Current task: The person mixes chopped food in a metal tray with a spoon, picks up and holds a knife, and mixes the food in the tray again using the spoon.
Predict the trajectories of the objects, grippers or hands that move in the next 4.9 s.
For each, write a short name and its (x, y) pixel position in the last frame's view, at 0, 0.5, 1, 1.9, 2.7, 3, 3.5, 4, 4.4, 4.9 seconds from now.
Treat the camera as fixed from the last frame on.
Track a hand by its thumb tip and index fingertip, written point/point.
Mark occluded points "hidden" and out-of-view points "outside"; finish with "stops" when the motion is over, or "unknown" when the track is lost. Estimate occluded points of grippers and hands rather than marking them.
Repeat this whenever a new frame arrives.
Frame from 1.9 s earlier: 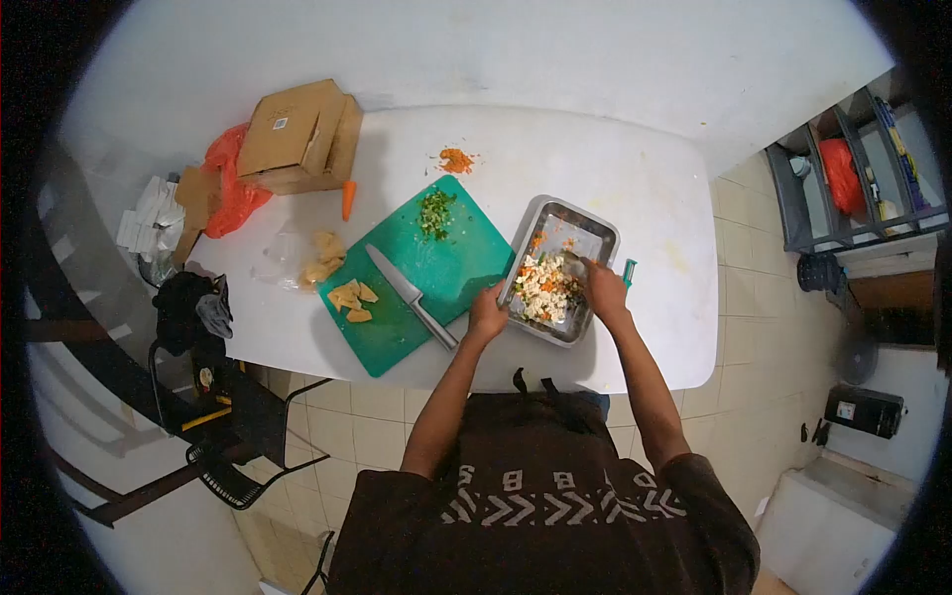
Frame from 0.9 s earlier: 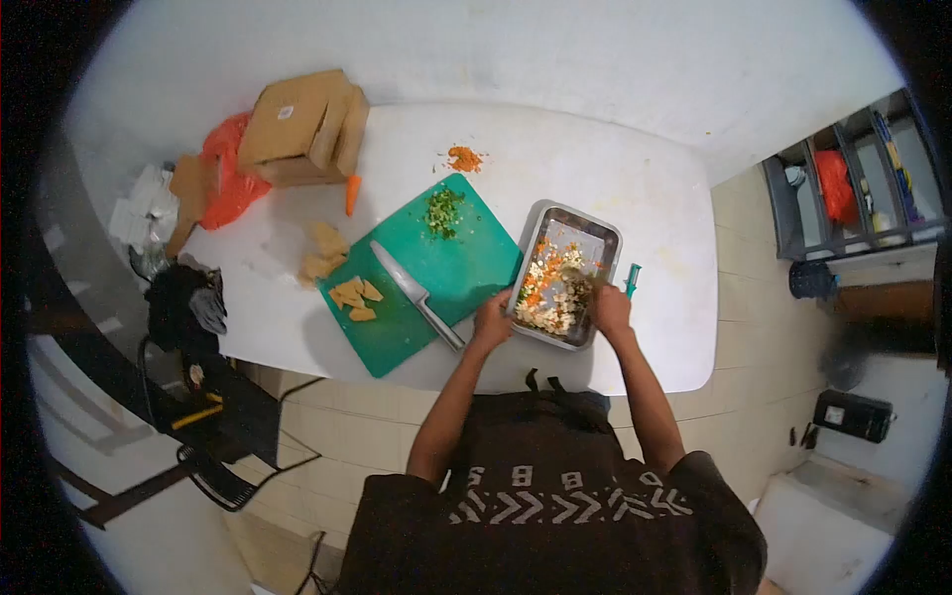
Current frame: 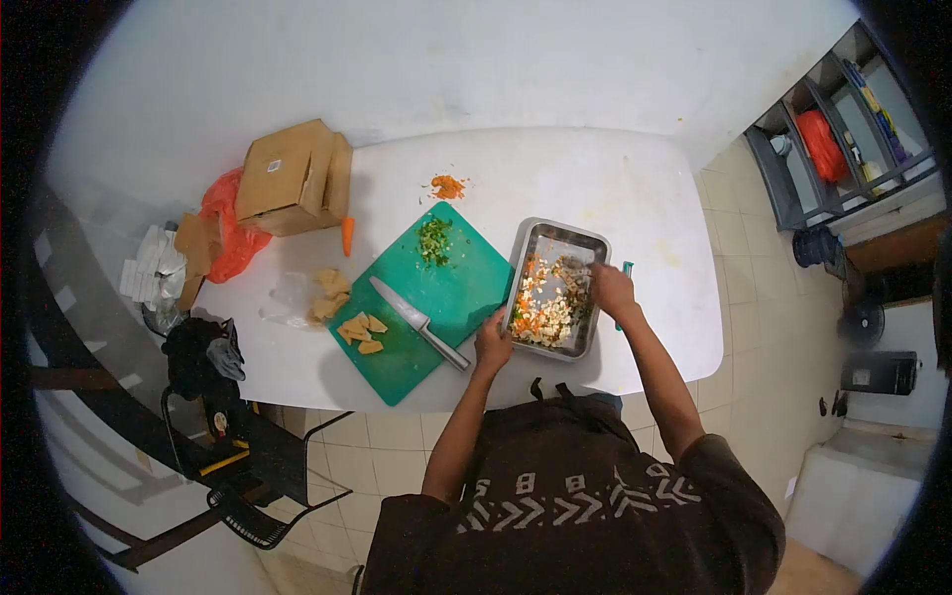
rectangular metal tray: (556, 290) (563, 292) (565, 293) (565, 296) (560, 297) (561, 293) (561, 294) (561, 295) (565, 297) (579, 298)
metal spoon: (577, 266) (574, 283) (543, 304) (558, 314) (588, 266) (545, 300) (558, 328) (574, 311) (550, 309) (559, 291)
left hand: (508, 334)/(505, 308) (500, 313)/(497, 297) (506, 319)/(495, 297) (514, 327)/(500, 309) (515, 332)/(493, 304) (515, 337)/(494, 307) (513, 329)/(510, 327) (520, 333)/(515, 327) (528, 337)/(520, 320) (529, 318)/(528, 307)
right hand: (593, 282)/(587, 276) (589, 294)/(580, 283) (560, 313)/(541, 306) (568, 322)/(563, 316) (595, 280)/(592, 268) (559, 305)/(551, 295) (571, 334)/(565, 327) (585, 320)/(578, 313) (563, 316)/(551, 308) (565, 298)/(553, 286)

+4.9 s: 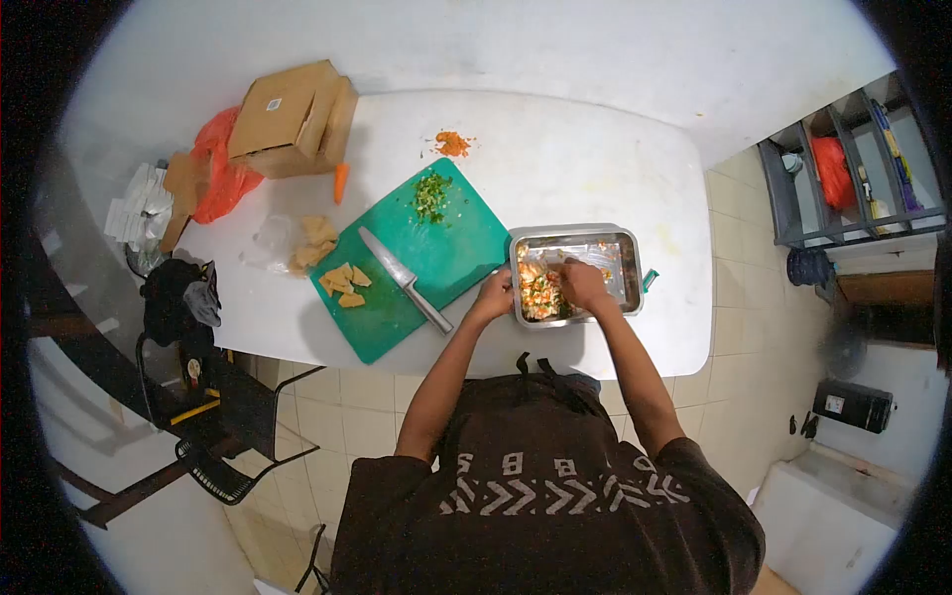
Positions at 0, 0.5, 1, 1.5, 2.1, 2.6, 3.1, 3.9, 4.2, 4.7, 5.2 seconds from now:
metal spoon: (556, 265) (565, 287) (568, 278) (571, 271) (574, 296) (579, 276) (569, 289) (588, 276) (568, 285) (590, 290) (585, 286)
left hand: (521, 289)/(521, 278) (516, 300)/(517, 279) (513, 298)/(509, 278) (526, 303)/(518, 298) (523, 306)/(514, 299) (522, 312)/(515, 292) (520, 310)/(512, 291) (519, 309)/(514, 290) (519, 307)/(512, 288) (521, 308)/(514, 290) (519, 315)/(516, 301)
right hand: (562, 273)/(550, 258) (572, 302)/(567, 290) (574, 290)/(567, 275) (575, 281)/(567, 269) (585, 308)/(579, 294) (583, 294)/(574, 281) (575, 301)/(563, 289) (596, 296)/(590, 279) (576, 299)/(568, 288) (607, 294)/(603, 284) (597, 300)/(595, 288)

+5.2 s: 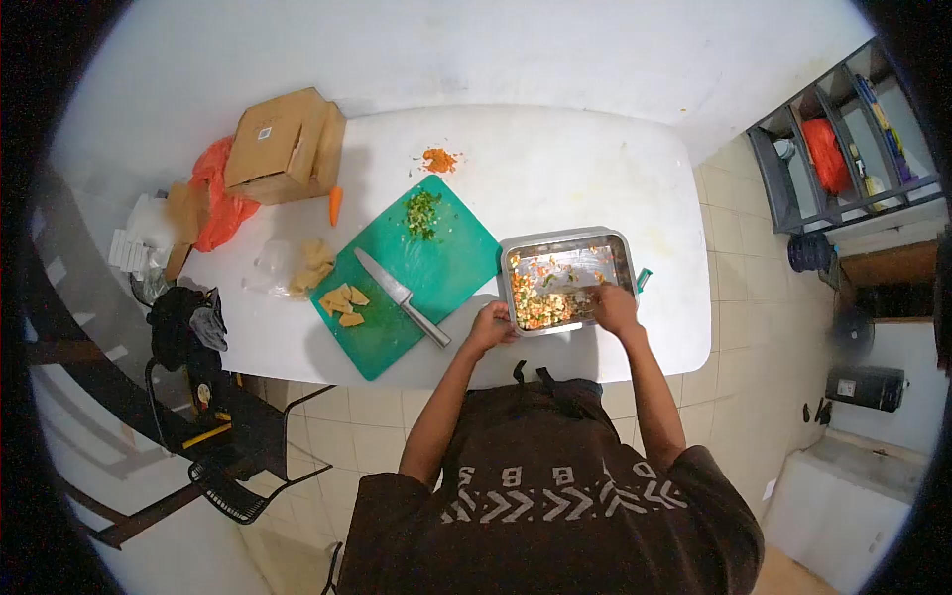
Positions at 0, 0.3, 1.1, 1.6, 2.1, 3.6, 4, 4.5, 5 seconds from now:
metal spoon: (577, 292) (559, 308) (572, 290) (570, 297) (555, 306) (581, 315) (579, 311) (578, 306) (607, 314)
left hand: (515, 325)/(510, 311) (518, 322)/(512, 306) (514, 321)/(508, 305) (515, 322)/(510, 305) (513, 321)/(508, 303) (515, 325)/(508, 312) (431, 326)/(411, 315) (531, 351)/(510, 334) (510, 336)/(494, 328)
right hand: (590, 304)/(587, 293) (568, 319)/(569, 311) (580, 305)/(576, 294) (582, 306)/(571, 297) (560, 314)/(555, 306) (597, 344)/(594, 321) (592, 333)/(592, 314) (598, 323)/(592, 310) (630, 332)/(618, 320)

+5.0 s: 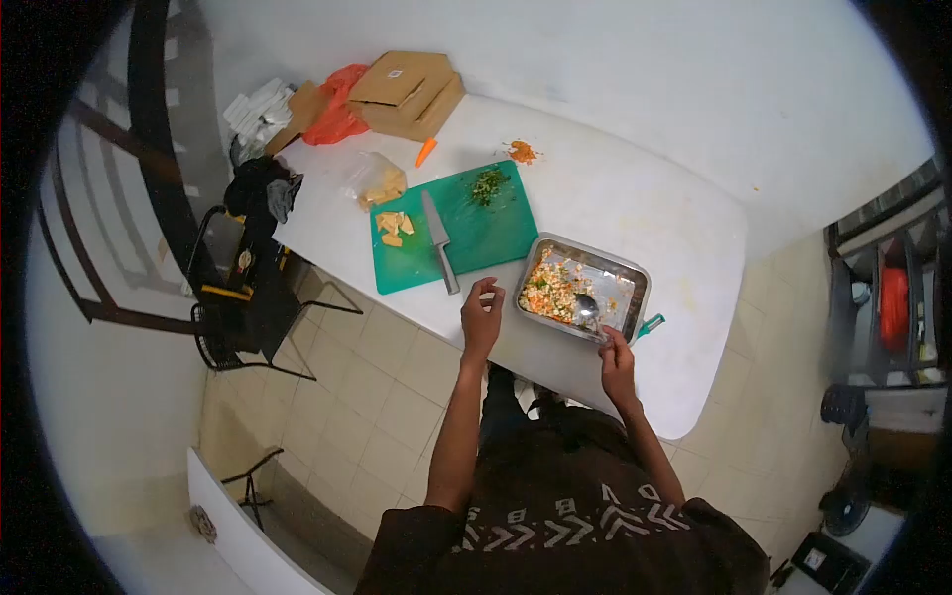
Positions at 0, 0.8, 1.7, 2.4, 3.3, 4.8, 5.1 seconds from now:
metal spoon: (593, 315) (571, 291) (447, 222) stops
large steel kitchen knife: (440, 241) (437, 237) (414, 240) (447, 249) (449, 290) (456, 284) (458, 279)
left hand: (500, 292)/(491, 281) (457, 290)/(437, 270) (402, 282)/(405, 286) (427, 300)/(430, 291) (414, 297)/(411, 266) (424, 287)/(423, 250) (424, 286)/(425, 248)
right hand: (609, 345)/(604, 331) (578, 311)/(570, 317) (450, 245)/(458, 246) (421, 270)/(419, 281) (449, 312)/(462, 328) (457, 300)/(471, 316) (458, 295)/(473, 311)

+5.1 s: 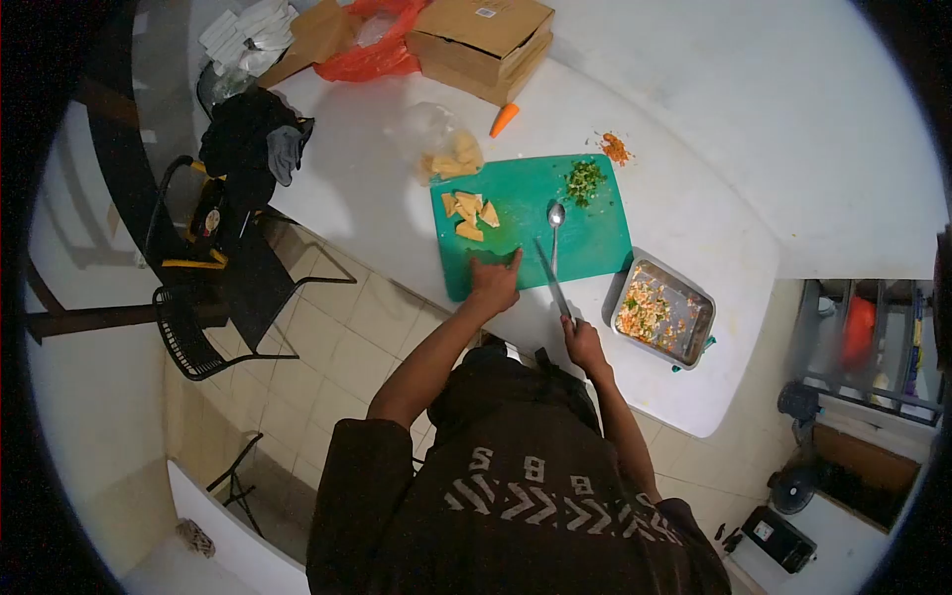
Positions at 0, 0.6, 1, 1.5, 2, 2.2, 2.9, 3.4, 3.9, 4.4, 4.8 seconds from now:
large steel kitchen knife: (556, 293) (551, 296) (541, 294) (543, 300) (551, 289) (556, 287) (561, 276) (539, 285) (543, 283) (547, 284) (543, 302)
left hand: (515, 297)/(518, 251) (511, 296)/(514, 252) (512, 294)/(509, 253) (506, 296)/(507, 258) (505, 299)/(506, 262) (506, 298)/(507, 261) (512, 294)/(509, 243) (512, 294)/(506, 237) (511, 296)/(499, 239) stops
right hand: (564, 316)/(570, 329) (553, 306)/(558, 327) (545, 313)/(549, 332) (547, 318)/(551, 340) (552, 309)/(555, 331) (556, 304)/(557, 324) (560, 283)/(553, 312) (542, 295)/(546, 313) (541, 291)/(543, 315) (550, 293)/(557, 318) (549, 313)/(559, 335)

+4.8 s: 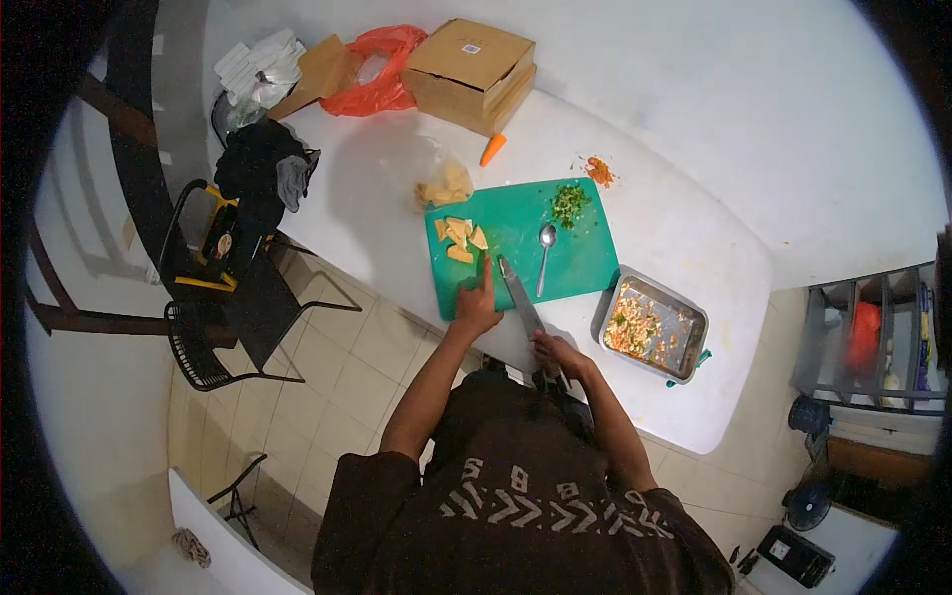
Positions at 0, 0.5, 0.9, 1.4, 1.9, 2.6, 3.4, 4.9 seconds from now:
rectangular metal tray: (653, 326) (653, 326) (656, 327) (657, 330) (658, 337) (658, 338) (667, 343) (662, 333)
large steel kitchen knife: (530, 318) (603, 340) (660, 380) (692, 422) (680, 414) (686, 403) (708, 394) (544, 288)
left hand: (500, 312)/(484, 257) (549, 321)/(542, 288) (603, 338)/(597, 327) (602, 340)/(594, 331) (603, 359)/(595, 349) (601, 364)/(592, 353) (608, 370)/(598, 360) (515, 318)/(516, 304)
right hand: (535, 329)/(545, 350) (612, 360)/(607, 380) (665, 400)/(668, 402) (698, 445)/(699, 447) (684, 425)/(682, 431) (693, 421)/(685, 435) (720, 401)/(718, 411) (560, 338)/(564, 307)

